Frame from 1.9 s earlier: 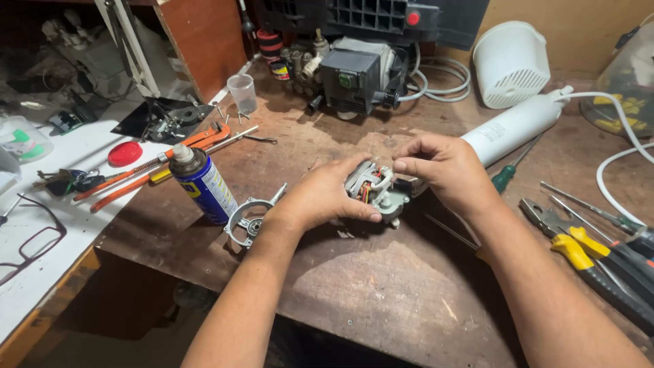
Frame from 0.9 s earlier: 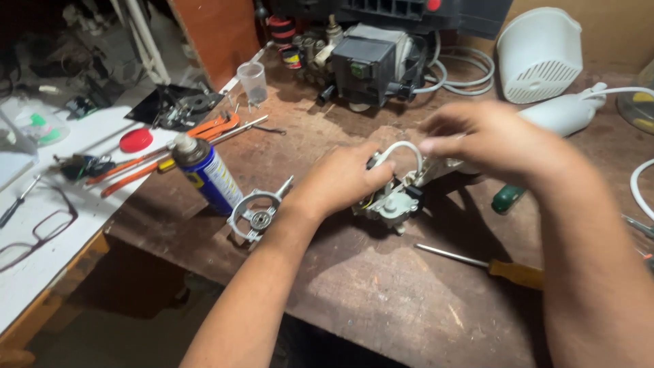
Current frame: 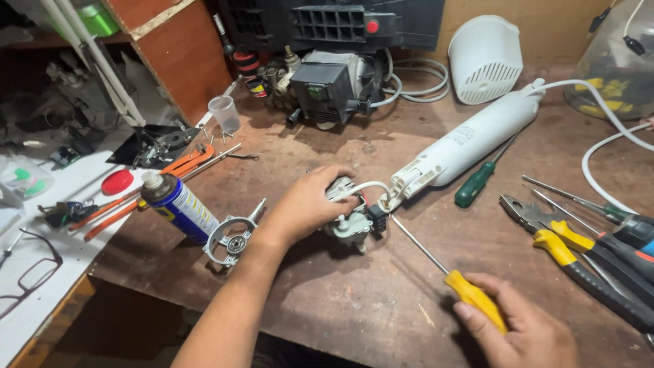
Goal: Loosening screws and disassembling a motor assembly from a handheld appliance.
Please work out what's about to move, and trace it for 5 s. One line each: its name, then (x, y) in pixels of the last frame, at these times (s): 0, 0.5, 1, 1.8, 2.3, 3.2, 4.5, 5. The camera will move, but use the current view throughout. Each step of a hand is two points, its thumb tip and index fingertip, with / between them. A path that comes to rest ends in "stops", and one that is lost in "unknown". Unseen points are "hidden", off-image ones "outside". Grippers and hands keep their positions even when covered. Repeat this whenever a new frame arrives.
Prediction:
electric motor assembly with gearbox: (349, 213) (349, 216) (350, 219) (350, 216) (349, 217) (352, 227) (334, 216) (347, 231)
yellow-handled screwdriver: (457, 282) (414, 281) (412, 282) (413, 277) (414, 271) (433, 268) (424, 276) (431, 271)
left hand: (352, 202)/(356, 182) (353, 209)/(356, 180) (352, 210)/(356, 180) (350, 210)/(354, 178) (348, 213)/(354, 180) (353, 223)/(345, 198) (399, 280)/(412, 254) (395, 253)/(386, 254)
right hand: (461, 308)/(469, 277) (411, 311)/(414, 275) (413, 310)/(414, 277) (426, 297)/(421, 278) (433, 281)/(409, 268) (453, 279)/(431, 262) (477, 249)/(448, 238) (505, 262)/(475, 235)

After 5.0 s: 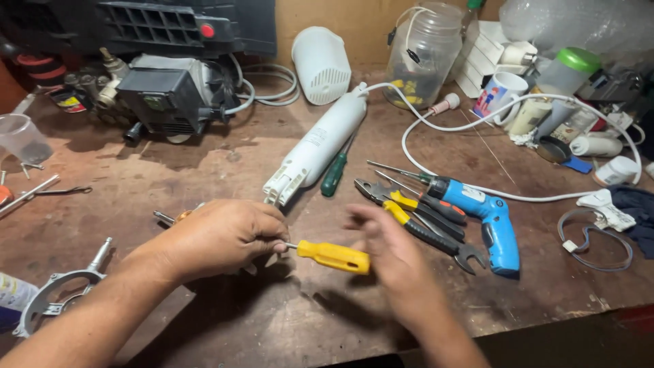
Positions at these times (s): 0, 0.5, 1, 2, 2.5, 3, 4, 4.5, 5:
electric motor assembly with gearbox: (230, 240) (203, 237) (208, 239) (218, 247) (219, 245) (220, 250) (219, 253) (232, 264) (227, 264)
yellow-handled screwdriver: (317, 252) (317, 207) (318, 203) (313, 198) (312, 197) (312, 200) (325, 239) (327, 252) (302, 253)
steel open-end wrench: (445, 240) (419, 225) (428, 225) (499, 222) (410, 242) (386, 244) (357, 233) stops
left hand: (284, 248)/(275, 252) (279, 216)/(275, 222) (279, 215)/(276, 221) (272, 214)/(269, 221) (268, 213)/(265, 220) (269, 216)/(266, 223) (217, 201)/(230, 232) (229, 234)/(250, 236) (228, 235)/(248, 239)
right hand: (371, 226)/(346, 211) (400, 247)/(417, 220) (438, 247)/(444, 229) (491, 240)/(480, 221) (395, 252)/(382, 234) (379, 262)/(359, 237) (331, 248)/(310, 239) (325, 260)/(302, 252) (338, 281)/(303, 251)

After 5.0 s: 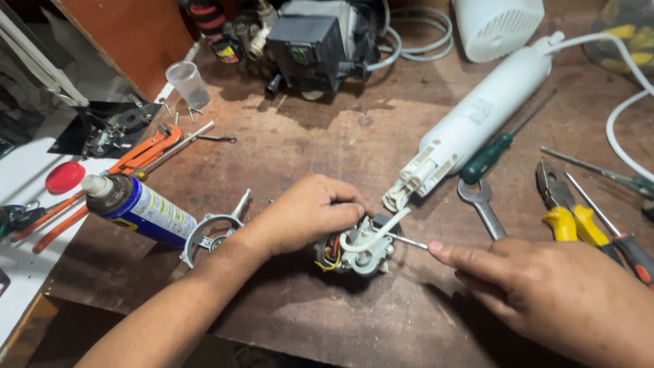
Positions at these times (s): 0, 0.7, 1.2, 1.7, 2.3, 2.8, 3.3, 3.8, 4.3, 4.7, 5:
yellow-handled screwdriver: (427, 247) (529, 283) (641, 248) (635, 246) stops
black and red screwdriver: (623, 243) (623, 243) (623, 243) outside outside (481, 296) (464, 277) (458, 270) (449, 252) (425, 248) (443, 262)
left hand: (354, 214)/(373, 221) (368, 205)/(381, 185) (325, 241)/(325, 207) (284, 338)/(293, 313) (286, 325)/(296, 298) (373, 215)/(367, 217) (371, 215)/(366, 217) (372, 204)/(363, 220) (366, 204)/(365, 221) (360, 208)/(372, 220) (370, 209)/(360, 226)
right hand: (471, 297)/(432, 249) (538, 298)/(524, 252) outside outside outside (474, 294)/(452, 265) (466, 281)/(448, 256) (463, 266)/(435, 256) (449, 260)/(421, 249) (442, 278)/(415, 255) (444, 273)/(417, 258)

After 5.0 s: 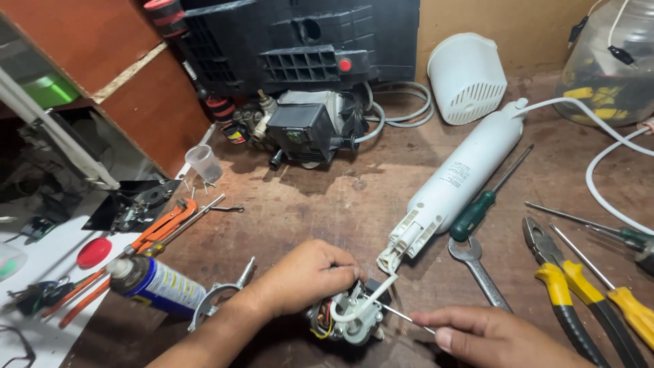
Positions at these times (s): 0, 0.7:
electric motor assembly with gearbox: (343, 315) (318, 344)
black and red screwdriver: (429, 329) (520, 295)
left hand: (357, 277)/(350, 293) (291, 336)/(296, 296)
right hand: (438, 339)/(413, 322) (549, 324)/(515, 282)

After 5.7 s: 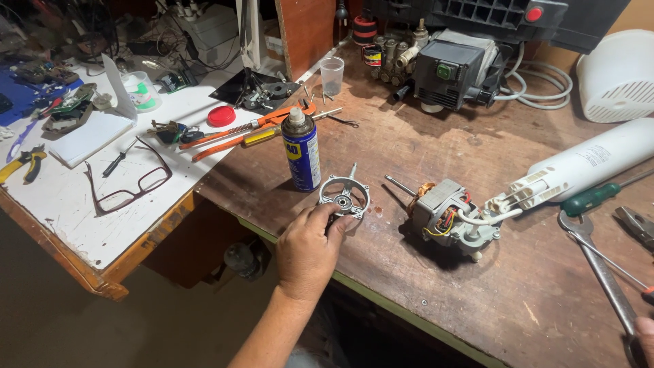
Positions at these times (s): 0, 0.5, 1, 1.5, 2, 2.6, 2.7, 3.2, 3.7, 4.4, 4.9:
electric motor assembly with gearbox: (450, 217) (450, 217) (450, 217) (460, 228) (450, 214) (435, 218) (434, 217) (443, 225) (438, 222) stops
left hand: (353, 219)/(337, 208) (339, 218)/(331, 200) (363, 243)/(353, 217) (483, 263)/(464, 175) (469, 241)/(461, 165) (452, 246)/(443, 174) (452, 246)/(441, 174) (464, 256)/(454, 181) (473, 236)/(441, 169) (413, 198)/(417, 190) (418, 210)/(419, 187)

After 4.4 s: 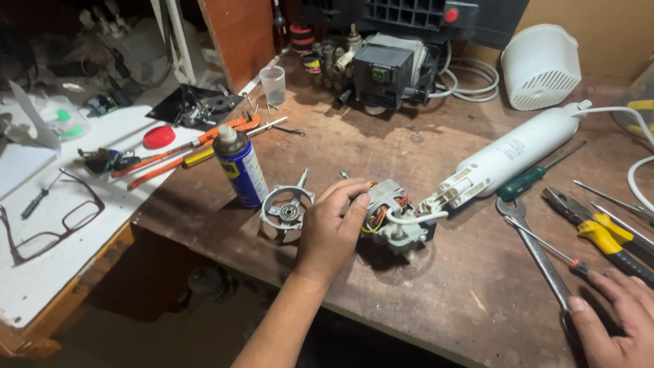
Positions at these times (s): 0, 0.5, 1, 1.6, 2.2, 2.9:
electric motor assembly with gearbox: (392, 217) (391, 216) (398, 224) (397, 230) (393, 243) (383, 243)
left hand: (364, 197)/(369, 188) (370, 209)/(370, 185) (359, 250)/(429, 191) (404, 260)/(407, 205) (409, 279)/(411, 257) (382, 276)/(383, 253)
right hand: (574, 302)/(596, 272) (583, 299)/(601, 274) (577, 303)/(592, 276) (584, 307)/(605, 276) (580, 308)/(601, 277) (595, 301)/(607, 272)

